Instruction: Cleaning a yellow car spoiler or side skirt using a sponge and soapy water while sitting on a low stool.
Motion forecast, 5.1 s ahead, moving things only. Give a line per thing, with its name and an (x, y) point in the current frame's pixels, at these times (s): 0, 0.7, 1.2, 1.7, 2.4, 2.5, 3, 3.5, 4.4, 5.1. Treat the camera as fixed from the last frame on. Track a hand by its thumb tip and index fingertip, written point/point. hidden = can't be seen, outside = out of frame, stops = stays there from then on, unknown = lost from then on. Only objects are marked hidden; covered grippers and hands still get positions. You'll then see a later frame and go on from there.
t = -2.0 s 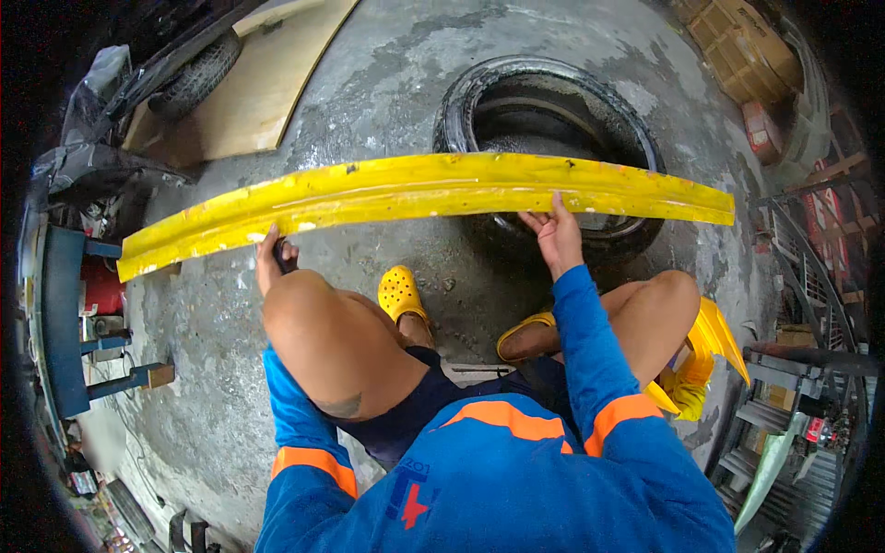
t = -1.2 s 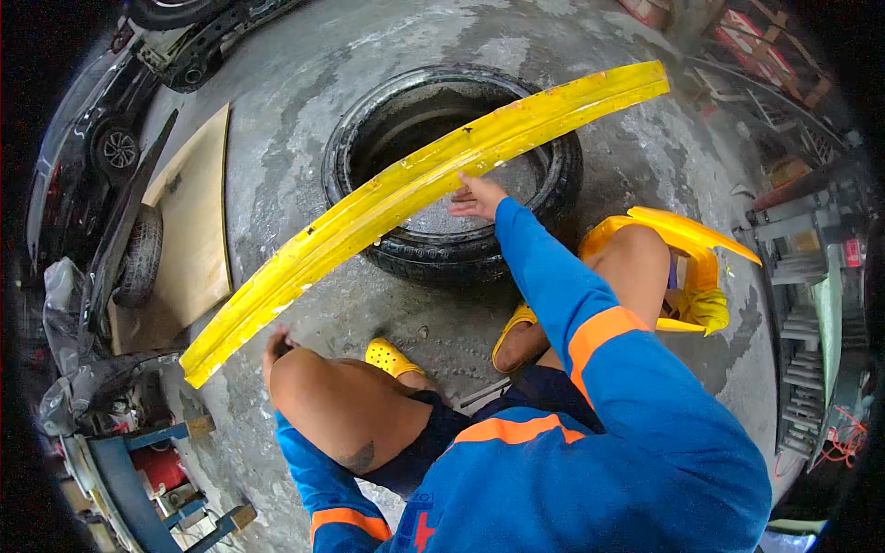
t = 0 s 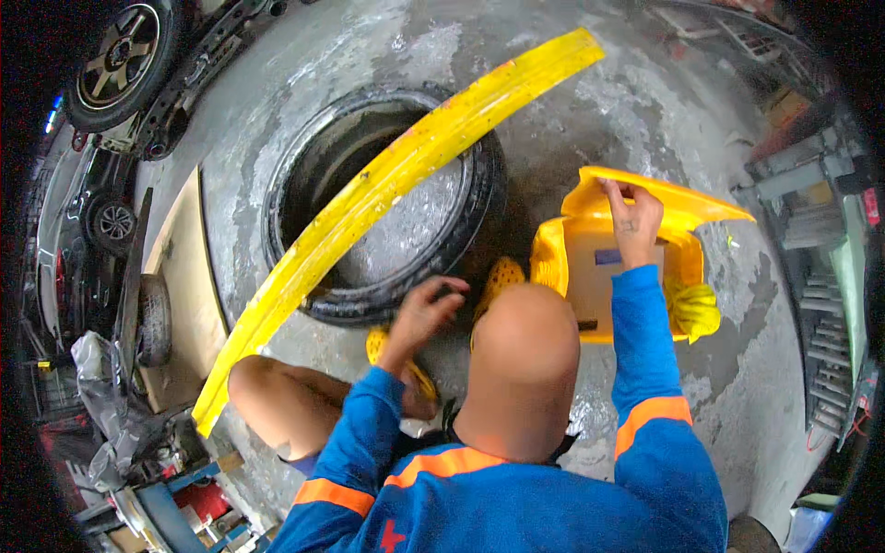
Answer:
yellow cut-open jerrycan with flap lid: (611, 270) (608, 260) (604, 214) (603, 228) (616, 253) (616, 253) (618, 246) (603, 232) (553, 226) (553, 226)
yellow cloth: (696, 310) (696, 310) (696, 310) (696, 310) (694, 283) (657, 248) (605, 261) (565, 244) (320, 227) (441, 110)
small black sanding block: (442, 292) (537, 271) (531, 181) hidden hidden hidden hidden hidden hidden hidden
left hand: (459, 301)/(463, 292) (563, 278)/(546, 273) (545, 189)/(529, 177) (584, 217)/(579, 213) (610, 270)/(621, 230) (650, 284)/(663, 260) (589, 260)/(587, 257) (575, 230)/(581, 224) (322, 226)/(319, 203) (459, 112)/(452, 108)
right hand: (604, 181)/(611, 186) (613, 116)/(644, 104) (671, 104)/(686, 99) (641, 258)/(653, 243) (723, 256)/(730, 257) (684, 214)/(694, 206) (621, 269)/(626, 270) (610, 253)/(615, 258) (533, 174)/(539, 171) (433, 195)/(445, 180)

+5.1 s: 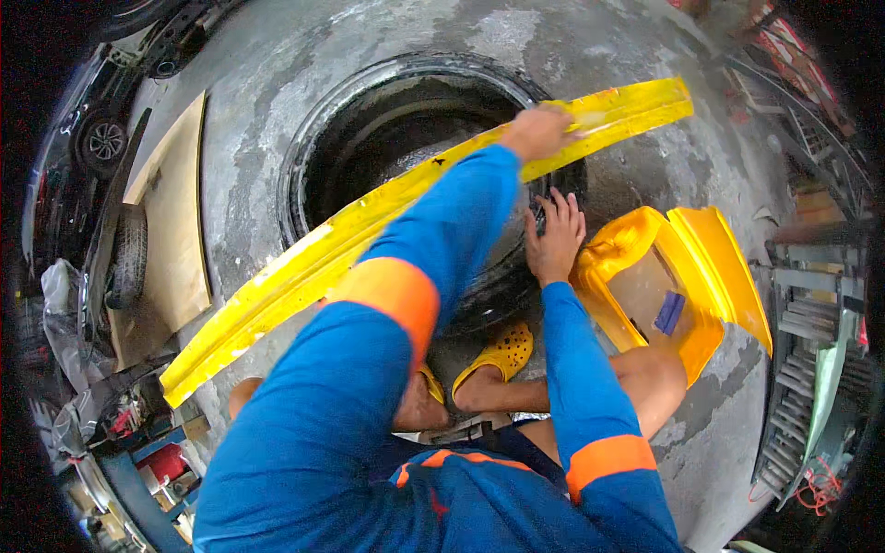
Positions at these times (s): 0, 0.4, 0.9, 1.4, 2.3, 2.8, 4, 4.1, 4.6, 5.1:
long yellow car spoiler: (401, 198) (401, 198) (401, 198) (342, 252) (352, 251) (358, 258) (368, 262) (366, 264) (359, 272) (354, 273)
yellow cloth: (560, 122) (408, 190) (346, 224) (279, 270) (263, 291) (241, 324) (261, 325) (256, 326) (246, 350) (224, 364)
left hand: (581, 134)/(570, 123) (414, 207)/(404, 205) (354, 246)/(353, 233) (281, 283)/(280, 278) (264, 292)/(262, 284) (241, 319)/(239, 313) (264, 332)/(256, 328) (257, 336)/(250, 332) (247, 331)/(240, 326) (220, 359)/(214, 353)
right hand: (527, 212)/(542, 199) (537, 214)/(546, 205) (546, 209)/(557, 196) (405, 229)/(399, 189) (380, 204)/(393, 188) (417, 175)/(409, 161) (441, 181)/(449, 176) (440, 182)/(451, 175) (427, 183)/(448, 182) (433, 182)/(453, 180)

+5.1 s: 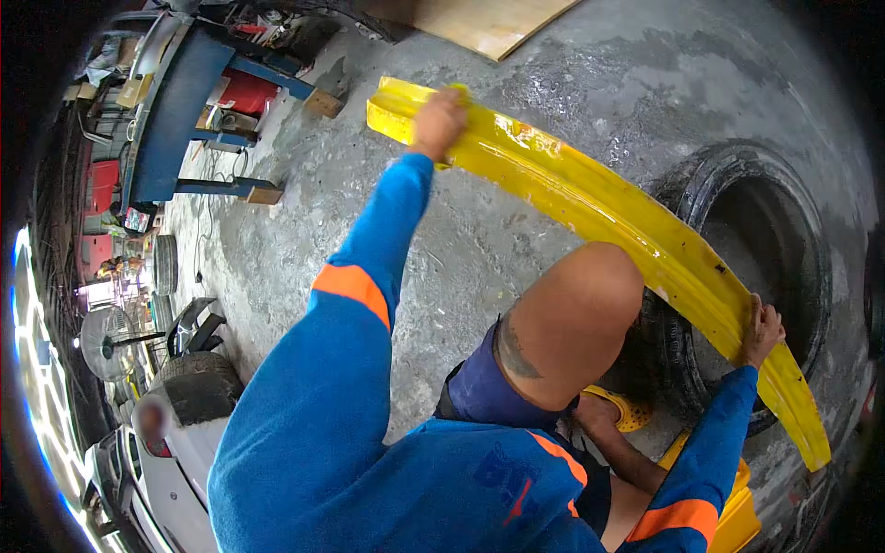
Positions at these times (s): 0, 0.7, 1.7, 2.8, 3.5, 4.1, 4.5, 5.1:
long yellow car spoiler: (629, 221) (605, 217) (692, 281) (662, 209) stops
yellow cloth: (451, 113) (345, 88) (683, 193) (694, 493) (734, 549) (795, 435) (730, 399) (719, 395)
left hand: (466, 110)/(464, 97) (360, 86)/(354, 86) (720, 184)/(702, 164) (689, 494)/(693, 489) (744, 544)/(745, 537) (827, 406)/(826, 383) (745, 400)/(765, 362) (736, 369)/(744, 381)
right hand: (757, 299)/(759, 313) (750, 287)/(753, 301) (771, 379)/(781, 375) outside (732, 551)/outside (757, 470)/(777, 463) (719, 426)/(772, 416) (721, 414)/(740, 395)

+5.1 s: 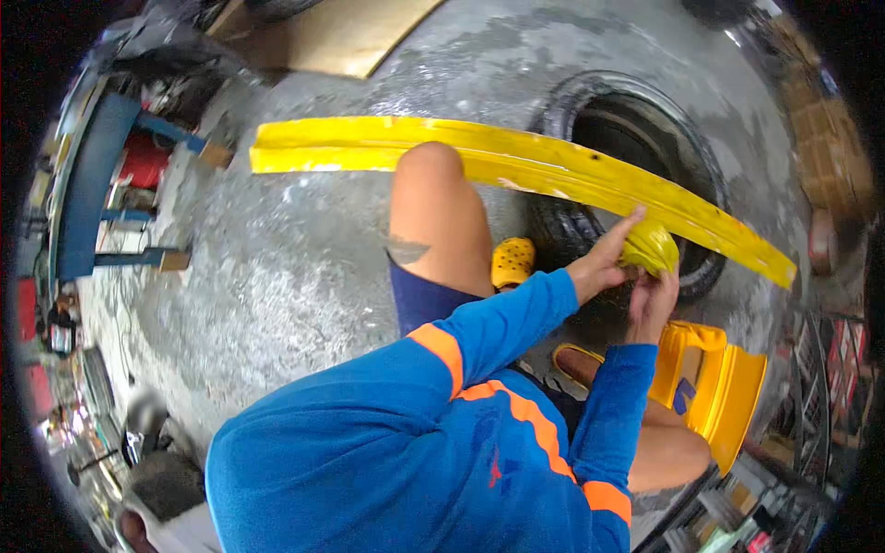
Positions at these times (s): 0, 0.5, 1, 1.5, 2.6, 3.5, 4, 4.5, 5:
long yellow car spoiler: (532, 163) (532, 163) (532, 163) (532, 163) (532, 163) (507, 186) (526, 188) (575, 184) (580, 200)
yellow cloth: (647, 246) (621, 172) (587, 124) (523, 128) (579, 166) (278, 141) (407, 127) (517, 141) (584, 184)
left hand: (646, 212)/(660, 223) (635, 146)/(626, 149) (603, 82)/(598, 95) (523, 132)/(515, 106) (558, 170)/(585, 168) (276, 146)/(278, 135) (408, 145)/(413, 130) (506, 159)/(520, 148) (580, 195)/(589, 188)
right hand: (659, 261)/(667, 241) (580, 197)/(610, 172) (555, 157)/(560, 161) (615, 209)/(635, 187) (657, 245)/(671, 225) (644, 194)/(659, 179) (645, 200)/(662, 186) (677, 226)/(673, 221) (614, 221)/(603, 215)

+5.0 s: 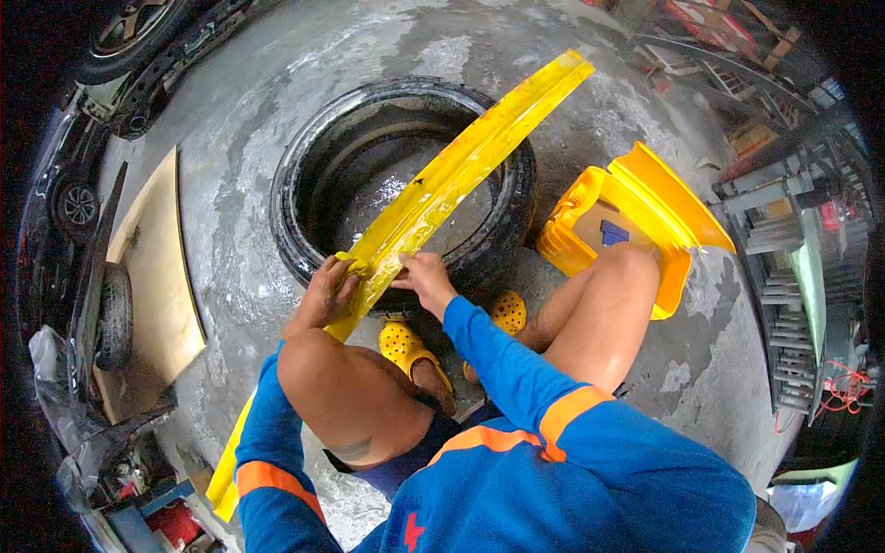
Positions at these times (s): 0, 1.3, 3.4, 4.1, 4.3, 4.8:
long yellow car spoiler: (387, 246) (518, 128) (372, 288) (418, 213) (511, 168) (480, 184)
yellow cloth: (348, 268) (522, 90) (303, 340) (486, 159) (521, 110) (507, 75)
left hand: (355, 279)/(355, 264) (531, 97)/(529, 94) (314, 344)/(306, 335) (497, 162)/(499, 146) (545, 107)/(550, 95) (515, 72)/(509, 61)
right hand: (402, 250)/(394, 255) (498, 161)/(514, 143) (471, 200)/(467, 200) (523, 160)/(512, 163) (517, 161)/(505, 161) (510, 157)/(500, 159)

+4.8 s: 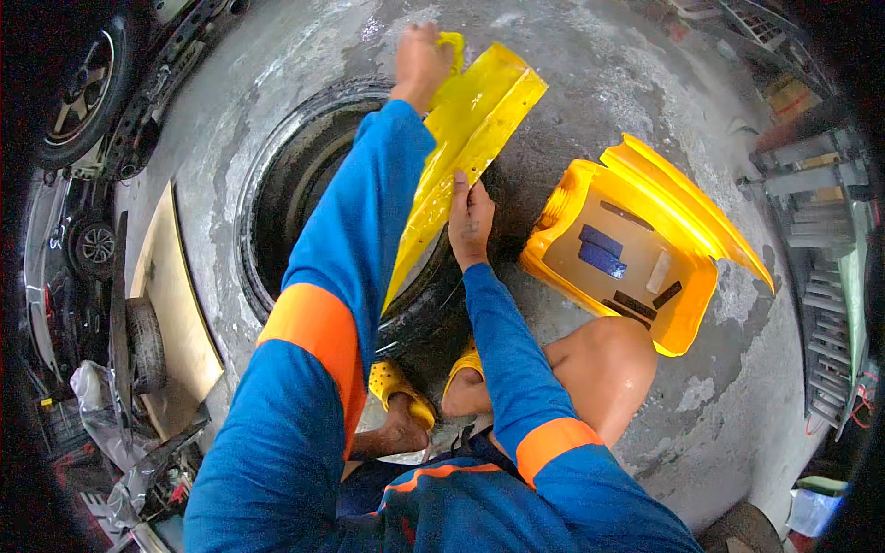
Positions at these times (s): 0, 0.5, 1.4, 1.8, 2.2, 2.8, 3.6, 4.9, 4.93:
long yellow car spoiler: (419, 221) (454, 186) (400, 251) (453, 213) (407, 254) (348, 324) (295, 404) (299, 414) (299, 414)
yellow cloth: (447, 58) (492, 73) (452, 113) (518, 76) (451, 64) (321, 334) (481, 263) (575, 352) (559, 360)
left hand: (456, 51)/(444, 39) (504, 79)/(504, 65) (465, 106)/(452, 80) (523, 78)/(518, 65) (449, 51)/(432, 41) (321, 346)/(330, 327) (334, 366)/(322, 331) (520, 397)/(487, 323) (528, 398)/(498, 331)
right hand: (458, 175)/(452, 174) (455, 186)/(451, 178) (458, 179)/(457, 176) (454, 186)/(455, 184) (464, 180)/(462, 183) (470, 169)/(465, 165) (468, 265)/(476, 229) (662, 315)/(644, 279) (635, 343)/(609, 309)

